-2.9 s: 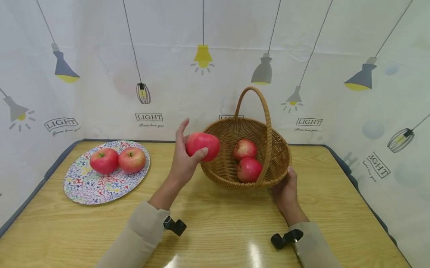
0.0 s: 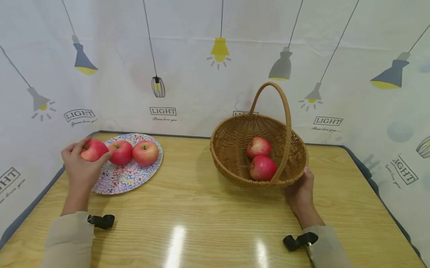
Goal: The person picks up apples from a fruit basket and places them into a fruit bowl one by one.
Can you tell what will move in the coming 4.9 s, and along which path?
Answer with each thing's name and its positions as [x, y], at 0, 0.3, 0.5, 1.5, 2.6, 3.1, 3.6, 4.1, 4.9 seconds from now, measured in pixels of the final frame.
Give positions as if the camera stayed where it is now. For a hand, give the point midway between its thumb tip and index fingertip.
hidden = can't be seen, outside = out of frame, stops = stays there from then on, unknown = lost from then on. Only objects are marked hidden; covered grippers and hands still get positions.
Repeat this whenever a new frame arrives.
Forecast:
red apple: [94, 152] [89, 154] [87, 157] [92, 163] [94, 165] stops
left hand: [105, 143] [101, 145] [99, 149] [103, 154] [101, 153] [95, 150] [101, 136] [141, 127] [206, 115]

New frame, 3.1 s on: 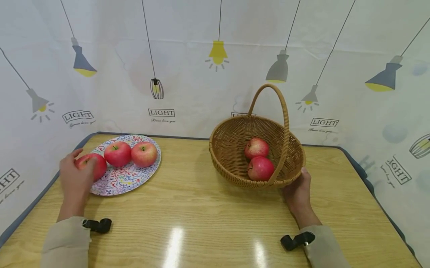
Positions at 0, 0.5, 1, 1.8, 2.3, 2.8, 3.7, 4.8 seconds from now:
left hand: [94, 151] [99, 137] [140, 128] [205, 117] [229, 115] [245, 130] [261, 153] [260, 165]

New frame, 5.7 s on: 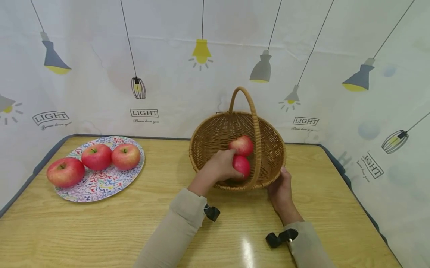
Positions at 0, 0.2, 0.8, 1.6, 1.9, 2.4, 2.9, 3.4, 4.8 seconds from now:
red apple: [239, 167] [239, 167] [241, 161] [234, 154] [233, 150] [231, 147] [230, 148] [220, 155] [142, 176]
left hand: [240, 163] [240, 164] [244, 159] [237, 150] [236, 146] [234, 143] [232, 146] [225, 152] [151, 171]

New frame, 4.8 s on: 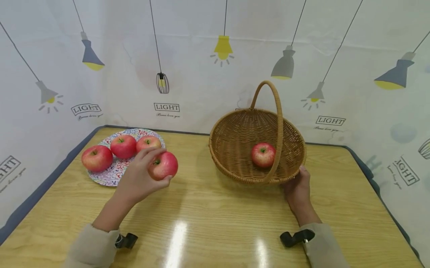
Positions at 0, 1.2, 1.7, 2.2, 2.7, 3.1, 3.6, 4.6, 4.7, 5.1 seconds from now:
red apple: [163, 166] [124, 164] [124, 165] [123, 164] stops
left hand: [171, 162] [133, 159] [132, 159] [130, 159] [129, 160] [129, 160] [132, 154] [180, 134] [185, 133] [205, 132]

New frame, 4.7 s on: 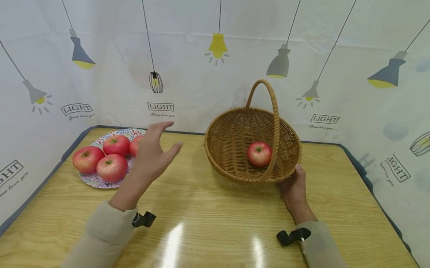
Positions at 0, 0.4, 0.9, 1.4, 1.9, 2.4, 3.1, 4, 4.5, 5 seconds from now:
left hand: [180, 133] [201, 132] [223, 133] [241, 134] [255, 137] [263, 141] [263, 148] [264, 152] stops

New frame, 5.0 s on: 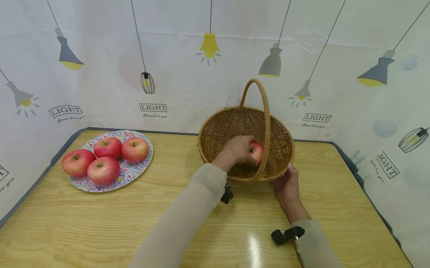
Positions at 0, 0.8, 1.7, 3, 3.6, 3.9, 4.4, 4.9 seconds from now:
red apple: [253, 153] [254, 149] [249, 142] [211, 152] [189, 146] [166, 143] [146, 150] [139, 157]
left hand: [257, 151] [256, 147] [250, 142] [215, 151] [193, 145] [172, 141] [152, 146] [145, 153]

